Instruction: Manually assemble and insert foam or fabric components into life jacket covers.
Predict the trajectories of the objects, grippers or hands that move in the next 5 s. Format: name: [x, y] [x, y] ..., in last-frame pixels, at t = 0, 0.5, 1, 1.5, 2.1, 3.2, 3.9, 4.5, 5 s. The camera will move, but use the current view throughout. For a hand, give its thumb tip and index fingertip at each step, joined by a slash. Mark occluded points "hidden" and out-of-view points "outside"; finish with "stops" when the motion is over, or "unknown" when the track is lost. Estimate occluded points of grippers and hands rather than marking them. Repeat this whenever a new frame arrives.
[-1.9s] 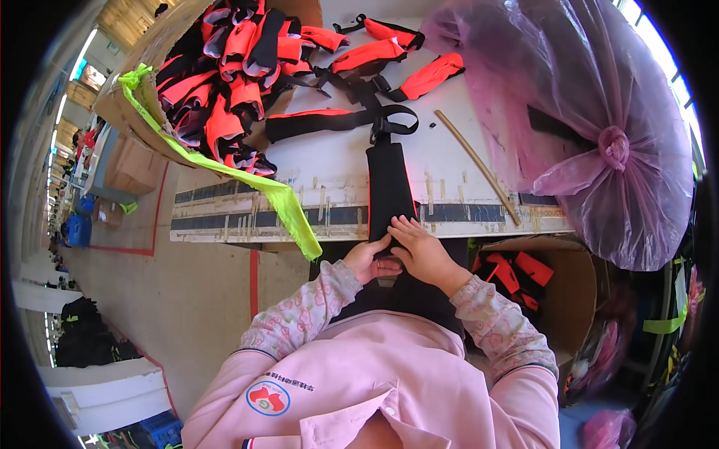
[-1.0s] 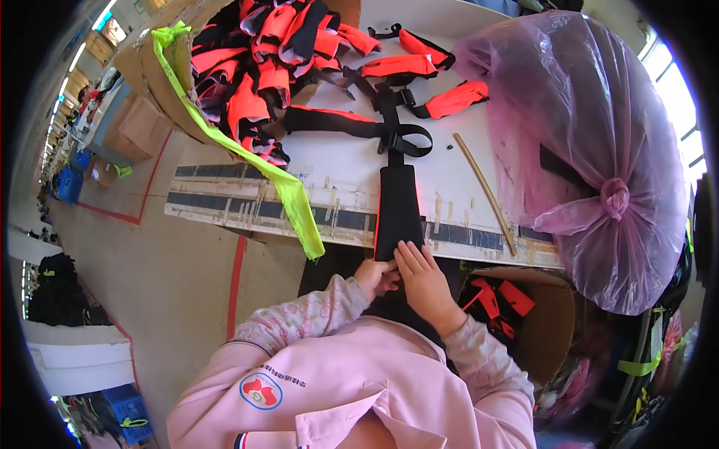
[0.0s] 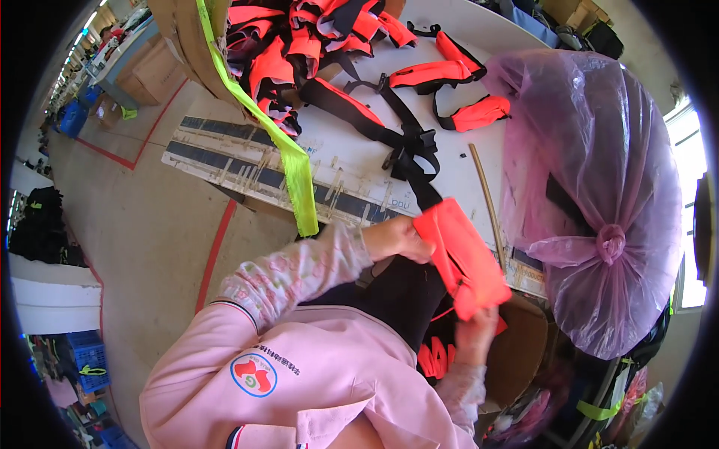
orange and black zip pouch with strap: [462, 258] [539, 389] hidden hidden hidden hidden hidden hidden hidden
orange and black zip pouch with strap: [340, 103] [346, 118] [435, 198] [432, 204] [432, 206] [414, 214] [412, 201] stops
left hand: [429, 246]/[436, 239] [334, 124]/[348, 107] [427, 199]/[426, 201] [403, 234]/[406, 228] [408, 239]/[403, 238] [400, 249]/[407, 255] [398, 251]/[408, 254] [393, 254]/[400, 254] [394, 255]/[403, 254]
right hand: [479, 308]/[489, 289] [559, 410]/[565, 403] [421, 261]/[442, 225] [438, 243]/[439, 226] [432, 250]/[438, 236] [424, 254]/[425, 241] [403, 246]/[414, 216] [379, 224]/[406, 193] unknown

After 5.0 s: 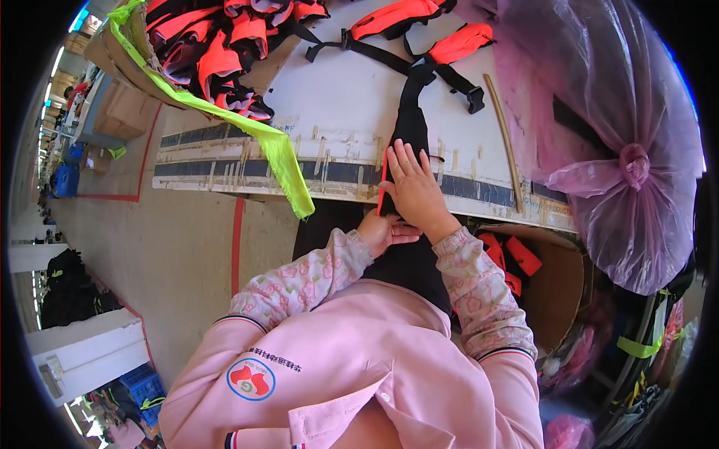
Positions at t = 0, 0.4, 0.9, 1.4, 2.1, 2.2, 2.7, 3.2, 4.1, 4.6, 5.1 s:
orange and black zip pouch with strap: [406, 157] [411, 167] [413, 167] [418, 174] [407, 174] [414, 172] [418, 174] [422, 174] [422, 172] [416, 166] [370, 112]
wooden stick: [506, 141] [503, 132] [525, 162] [451, 271] [425, 241] [443, 248] [441, 258] [438, 244] [423, 234] [435, 256] [461, 219]
left hand: [402, 214]/[412, 210] [410, 208]/[423, 211] [410, 210]/[426, 213] [415, 215]/[431, 214] [420, 227]/[428, 225] [422, 226]/[433, 224] [424, 227]/[432, 228] [424, 227]/[433, 228] [420, 221]/[427, 224] [416, 213]/[426, 219] [378, 159]/[392, 168]

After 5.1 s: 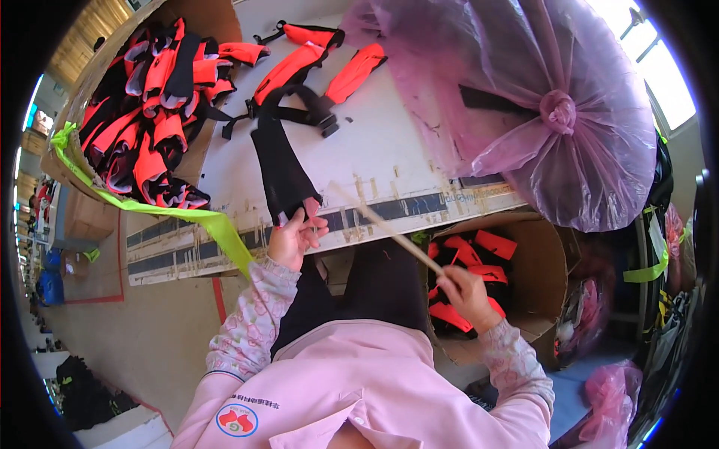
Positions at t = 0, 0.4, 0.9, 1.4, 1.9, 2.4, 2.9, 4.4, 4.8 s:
orange and black zip pouch with strap: [283, 172] [326, 194] [325, 204] [324, 185] [333, 186] [347, 196] [351, 207] [351, 198] [349, 205]
wooden stick: [399, 238] [410, 156] stops
dark gray foam insert: hidden hidden [478, 97] [397, 252] [339, 248] [353, 253] hidden hidden hidden
left hand: [303, 212]/[320, 215] [337, 240]/[350, 243] [337, 251]/[347, 250] [339, 223]/[351, 229] [346, 222]/[359, 218] [366, 243]/[372, 235] [365, 252]/[367, 247] [365, 261]/[365, 255] [359, 249]/[363, 254]
right hand: [440, 280]/[445, 274] [471, 117]/[470, 111] [469, 104]/[471, 101] [485, 250]/[468, 238] [387, 251]/[361, 235] [372, 256]/[369, 245] [366, 262]/[368, 262] [352, 256]/[353, 254] [351, 269]/[349, 261]

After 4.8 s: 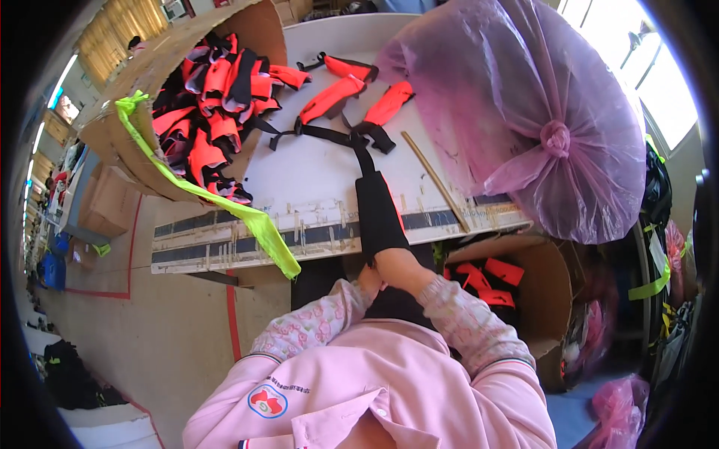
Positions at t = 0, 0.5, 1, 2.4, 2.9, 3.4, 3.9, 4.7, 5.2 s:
orange and black zip pouch with strap: [381, 217] [377, 211] [375, 206] [387, 215] [373, 211] [367, 204] [337, 177] [373, 209] [354, 188]
wooden stick: [436, 181] [436, 181] [436, 181] [436, 181] [436, 181] [434, 173] [439, 239] [428, 257] [452, 241]
left hand: [385, 258]/[389, 262] [382, 247]/[388, 260] [378, 244]/[384, 249] [383, 244]/[401, 262] [372, 197]/[379, 185] [360, 182]/[363, 178] [301, 157]/[310, 155] [365, 188]/[365, 185] [336, 170]/[338, 167]
right hand: [380, 271]/[378, 266] [393, 265]/[382, 236] [393, 261]/[384, 238] [420, 250]/[415, 241] [444, 232]/[445, 230] [470, 213]/[470, 208] [487, 272]/[483, 286] [438, 258]/[440, 270] [497, 255]/[496, 270]

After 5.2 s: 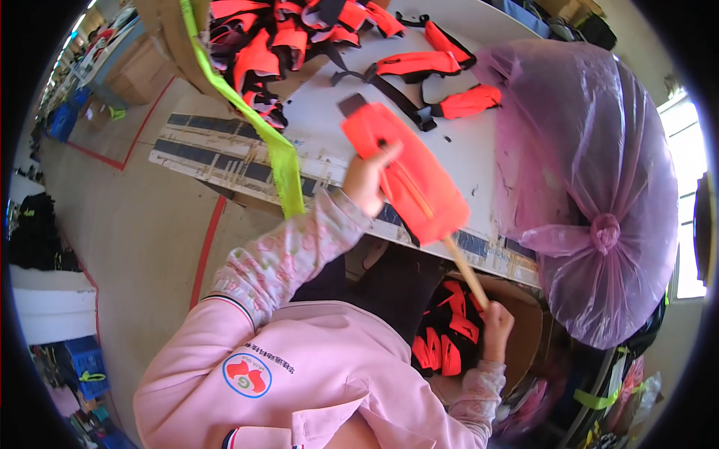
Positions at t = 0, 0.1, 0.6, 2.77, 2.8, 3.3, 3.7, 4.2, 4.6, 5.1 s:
orange and black zip pouch with strap: [417, 64] [417, 64] [417, 64] [393, 159] [396, 162] [392, 178] [385, 187] [381, 194] [380, 194] [375, 191]
wooden stick: [465, 269] [539, 273] [511, 236] [491, 195] stops
left hand: [398, 146]/[399, 143] [414, 146]/[416, 142] [426, 146]/[420, 141] [382, 209]/[374, 200] [382, 213]/[374, 204] [367, 211]/[363, 197] [350, 208]/[340, 211] [366, 228]/[375, 236] [370, 235]/[378, 237] [368, 238]/[380, 240]
right hand: [497, 304]/[488, 316] [536, 328]/[522, 337] [525, 296]/[514, 303] [410, 160]/[407, 128] [400, 190]/[398, 157] [393, 221]/[395, 196] [403, 227]/[404, 204] [390, 241]/[395, 216] [383, 240]/[392, 214] [350, 202]/[377, 170]

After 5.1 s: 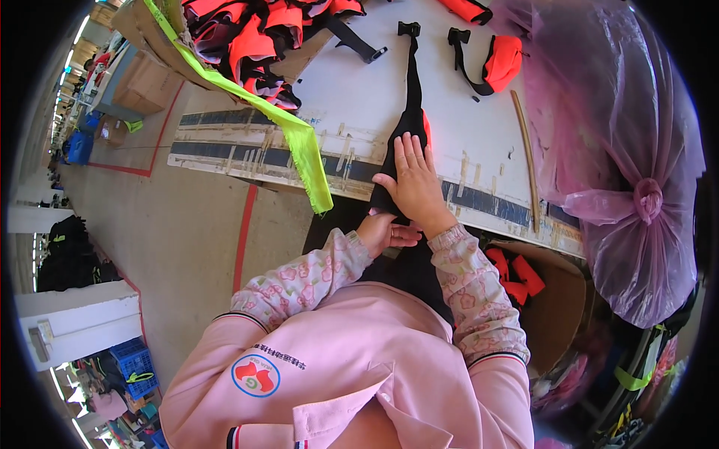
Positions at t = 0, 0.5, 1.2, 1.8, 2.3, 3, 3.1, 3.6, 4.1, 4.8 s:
orange and black zip pouch with strap: [402, 163] [403, 167] [414, 175] [418, 173] [417, 175] [420, 175] [420, 174] [417, 179] [442, 181] [433, 172]
wooden stick: [528, 159] [528, 159] [504, 196] [448, 278] [451, 265] [440, 250] [448, 262] [428, 245] [449, 263] [441, 266]
left hand: [402, 213]/[415, 213] [405, 208]/[419, 217] [414, 213]/[429, 222] [414, 211]/[428, 219] [420, 219]/[430, 223] [427, 227]/[433, 228] [427, 221]/[435, 227] [427, 231]/[434, 230] [435, 232]/[446, 229] [429, 221]/[442, 228]
right hand: [378, 176]/[403, 139] [467, 174]/[477, 157] [518, 278]/[511, 282] [481, 339]/[475, 348] [459, 303]/[464, 310] [443, 270]/[438, 287] [451, 290]/[453, 299] [428, 261]/[424, 276] [450, 286]/[438, 298] [446, 307]/[441, 319]

